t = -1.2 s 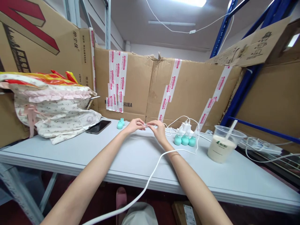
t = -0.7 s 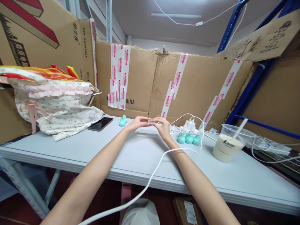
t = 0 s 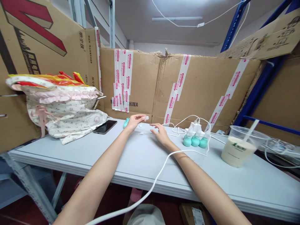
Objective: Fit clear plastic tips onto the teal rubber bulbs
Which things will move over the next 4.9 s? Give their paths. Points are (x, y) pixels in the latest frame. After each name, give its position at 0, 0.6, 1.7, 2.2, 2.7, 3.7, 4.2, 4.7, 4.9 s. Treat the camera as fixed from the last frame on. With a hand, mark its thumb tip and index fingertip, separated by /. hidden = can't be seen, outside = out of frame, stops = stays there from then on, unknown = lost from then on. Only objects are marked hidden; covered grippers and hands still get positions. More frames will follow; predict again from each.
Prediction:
clear plastic tip: (146, 117) (145, 116) (149, 123) (154, 124) (157, 126) (157, 126) (160, 129) (160, 125) (159, 125)
small white nozzle cap: (141, 133) hidden (152, 124) (156, 125) (159, 125) (160, 126) (161, 128) hidden hidden
left hand: (146, 117)/(146, 116) (145, 116)/(146, 114) (150, 120)/(146, 119) (154, 123)/(155, 121) (157, 129)/(157, 119) (156, 127)/(157, 127) (159, 131)/(158, 132) (130, 122)/(122, 121) (129, 124)/(124, 123)
right hand: (151, 129)/(150, 125) (146, 130)/(145, 128) (150, 129)/(150, 124) (156, 125)/(156, 124) (159, 123)/(159, 123) (159, 126)/(161, 128) (156, 130)/(158, 127) (161, 125)/(160, 124) (160, 124)/(159, 124)

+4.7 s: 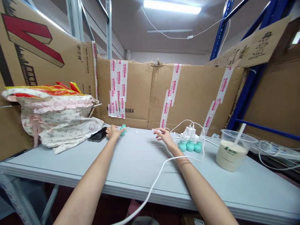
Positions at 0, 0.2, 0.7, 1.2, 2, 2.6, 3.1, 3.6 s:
teal rubber bulb: (121, 131) (122, 131) (147, 136) (147, 136) (148, 139) (148, 141) (147, 141) (149, 143)
clear plastic tip: (154, 131) (153, 131) (152, 135) (151, 137) (151, 139) (151, 139) (150, 142) (151, 143)
left hand: (126, 128)/(117, 128) (124, 130)/(119, 130) (151, 137)/(149, 138) (151, 139)/(150, 139) (151, 142)/(148, 140) (155, 146)/(154, 138) (151, 143)/(148, 144) (152, 148)/(147, 144)
right hand: (155, 130)/(155, 130) (154, 130)/(154, 130) (154, 134)/(153, 134) (152, 136)/(151, 137) (150, 139)/(152, 142) (150, 140)/(150, 140) (150, 141)/(152, 144) (150, 144)/(151, 146)

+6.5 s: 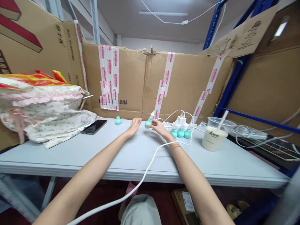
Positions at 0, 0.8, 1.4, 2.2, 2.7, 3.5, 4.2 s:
teal rubber bulb: (148, 124) (182, 138) (187, 138) (182, 138) stops
clear plastic tip: (151, 117) (185, 130) (189, 130) (185, 129) stops
left hand: (140, 119)/(142, 119) (136, 117)/(140, 120) (118, 114)/(118, 113) (116, 117)/(118, 115) (119, 117)/(121, 116) (113, 116)/(117, 114) (113, 116)/(116, 115)
right hand: (148, 125)/(148, 123) (183, 134)/(184, 132) (184, 139)/(191, 130) (130, 122)/(130, 120) (134, 122)/(133, 121) (129, 122)/(129, 123) (125, 122)/(126, 123)

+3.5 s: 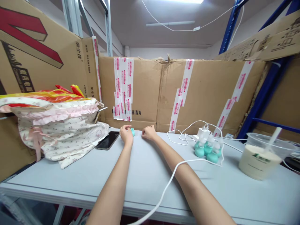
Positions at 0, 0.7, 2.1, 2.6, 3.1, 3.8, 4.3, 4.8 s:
clear plastic tip: hidden hidden (166, 148) (168, 146) (170, 144) (170, 142) (148, 131) (147, 131)
small white nozzle cap: (139, 135) (139, 135) (139, 135) (139, 135) (139, 135) hidden hidden (151, 132)
left hand: (128, 129)/(131, 126) (127, 129)/(131, 127) (169, 152)/(168, 150) (171, 147)/(170, 147) (171, 145)/(170, 143) (171, 143)/(169, 142) (149, 128)/(149, 128) (149, 126)/(150, 127)
right hand: (143, 135)/(143, 135) (140, 135)/(140, 136) (169, 149)/(167, 148) (168, 147)/(167, 145) (170, 146)/(168, 143) (170, 145)/(169, 142) (161, 141)/(160, 133) (150, 134)/(149, 133)

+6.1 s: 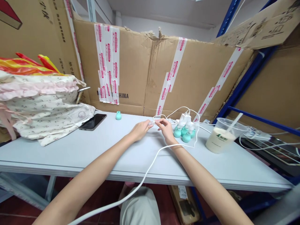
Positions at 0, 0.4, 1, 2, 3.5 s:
teal rubber bulb: (119, 116) (119, 116) (119, 116) (120, 116) (150, 130)
clear plastic tip: (152, 123) (152, 127) (152, 132) (155, 126) (154, 131)
small white nozzle cap: (155, 122) (154, 127) (155, 132) hidden hidden
left hand: (153, 126)/(151, 127) (152, 129)/(150, 129) (152, 134)/(150, 134) (124, 118)/(116, 111) (153, 135)/(148, 130)
right hand: (156, 121)/(156, 123) (154, 126)/(154, 126) (154, 131)/(155, 134) (155, 125)/(153, 124) (155, 132)/(153, 135)

